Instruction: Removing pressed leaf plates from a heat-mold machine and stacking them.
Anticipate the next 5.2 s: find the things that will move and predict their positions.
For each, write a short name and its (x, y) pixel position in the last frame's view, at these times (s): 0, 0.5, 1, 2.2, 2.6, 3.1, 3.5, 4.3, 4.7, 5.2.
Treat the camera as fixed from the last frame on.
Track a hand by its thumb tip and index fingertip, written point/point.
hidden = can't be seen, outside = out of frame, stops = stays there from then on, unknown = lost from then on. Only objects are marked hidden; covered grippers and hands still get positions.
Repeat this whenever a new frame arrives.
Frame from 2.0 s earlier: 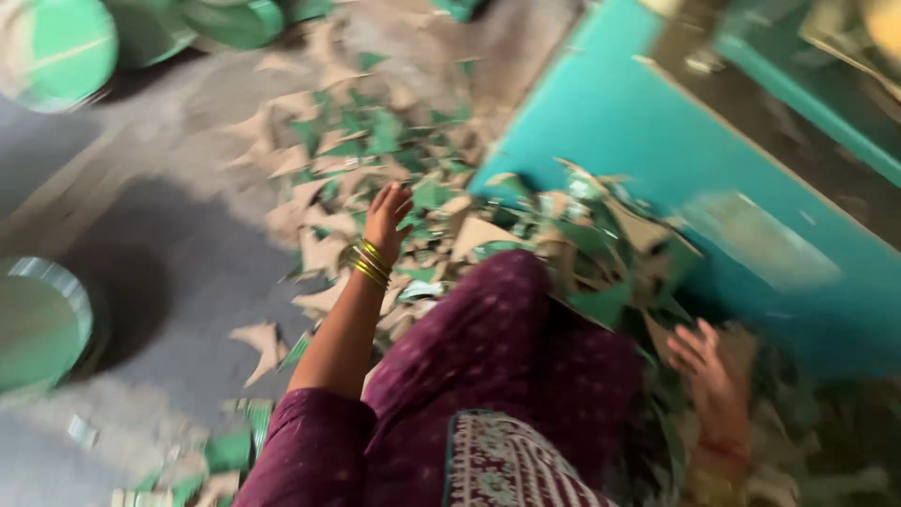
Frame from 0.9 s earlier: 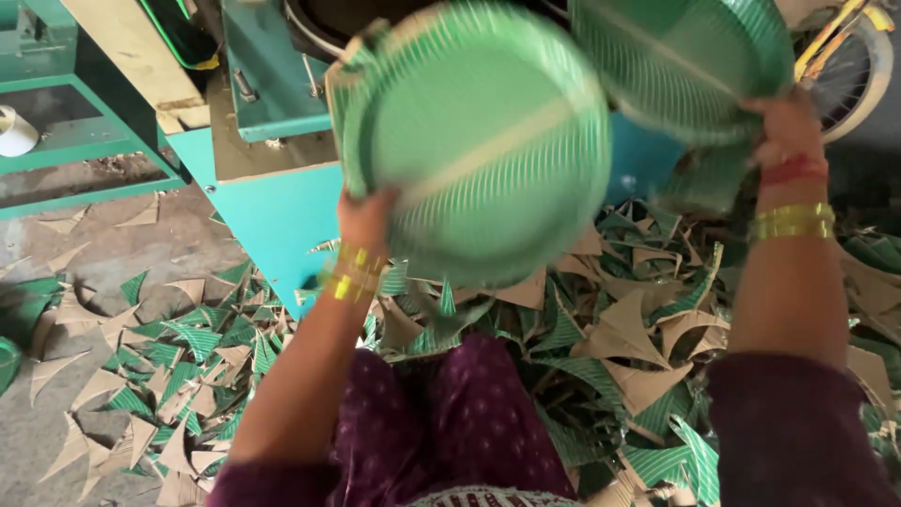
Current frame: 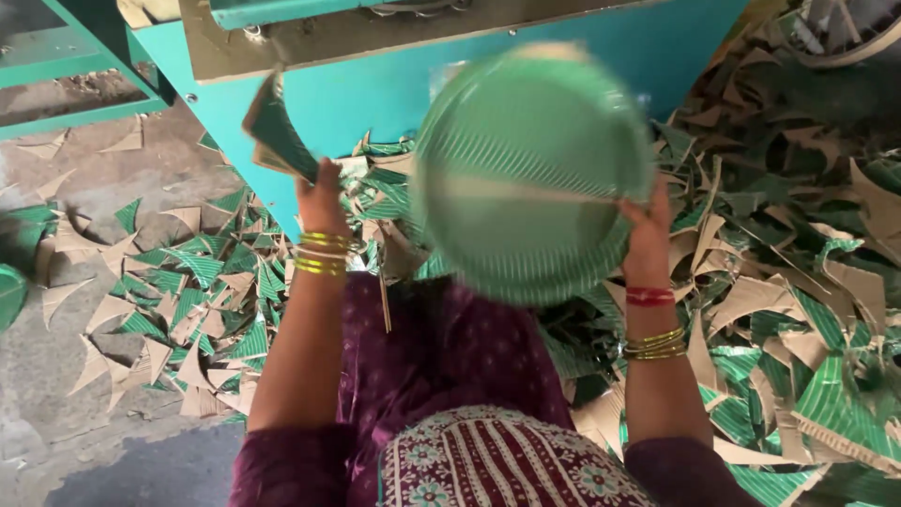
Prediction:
green leaf-pattern plate: (534, 175) (466, 219) (382, 243) (422, 293) (421, 293) (414, 274) stops
green leaf-pattern plate: hidden hidden hidden hidden hidden hidden hidden (452, 43) (390, 156) hidden
green leaf-pattern plate: hidden hidden hidden hidden hidden hidden hidden outside (567, 90) (511, 101)
green and brown plate trimming: hidden hidden hidden hidden hidden hidden hidden outside (277, 99) (198, 34)
left hand: (336, 163)/(326, 166) (372, 245)/(372, 233) (286, 310)/(288, 300) (356, 311)/(340, 301) (357, 310)/(340, 301) (322, 285)/(286, 267) (315, 116)/(315, 102) (350, 78)/(343, 69) (325, 184)/(309, 151) (267, 78)/(272, 80)
right hand: (616, 207)/(643, 166) (558, 235)/(559, 208) (462, 235)/(450, 226) (441, 44)/(453, 13) (444, 45)/(453, 12) (503, 129)/(505, 112) (626, 72)/(631, 47) outside (655, 94)/(649, 80) (607, 111)/(623, 83)

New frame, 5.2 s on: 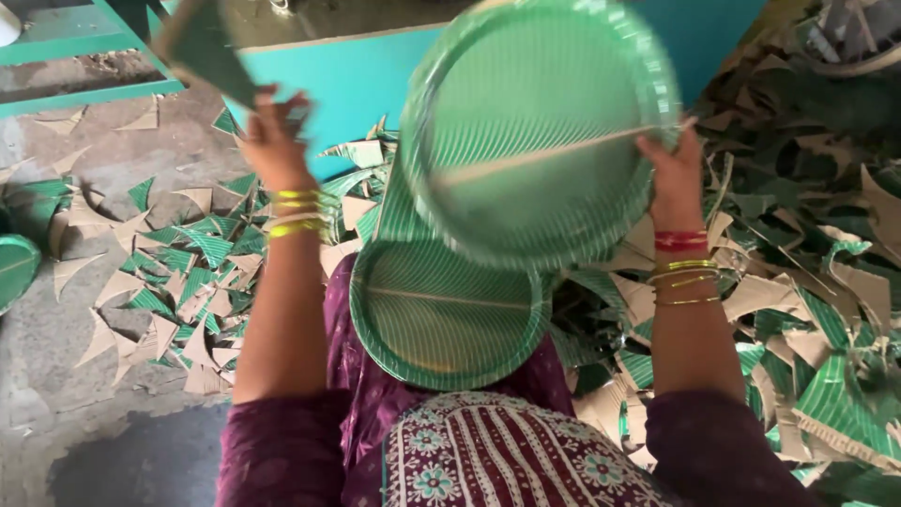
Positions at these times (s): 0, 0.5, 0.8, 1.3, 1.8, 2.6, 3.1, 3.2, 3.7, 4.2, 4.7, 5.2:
green leaf-pattern plate: (541, 134) (566, 123) (556, 144) (552, 140) (452, 202) (464, 278) (462, 286) (459, 289) (458, 271) stops
green leaf-pattern plate: hidden hidden hidden hidden hidden hidden hidden hidden hidden outside (421, 41) (496, 153)
green leaf-pattern plate: hidden hidden hidden hidden hidden hidden hidden hidden hidden outside (793, 165) hidden
left hand: (277, 98)/(282, 98) (378, 109)/(413, 115) (390, 80)/(398, 77) (320, 66)/(284, 66) (364, 224)/(351, 197) (361, 245)/(356, 254) (359, 258)/(356, 253) (356, 261)/(354, 260) (347, 161)/(346, 155) outside (362, 135)/(344, 132) (404, 206)/(403, 195)
right hand: (640, 142)/(657, 112) (661, 147)/(684, 112) (656, 158)/(675, 123) (650, 158)/(669, 126) (662, 180)/(657, 153) (542, 236)/(543, 215) (548, 239)/(533, 227) (550, 240)/(533, 235) (624, 151)/(611, 145) outside (702, 73)/(760, 62) (600, 87)/(619, 60)

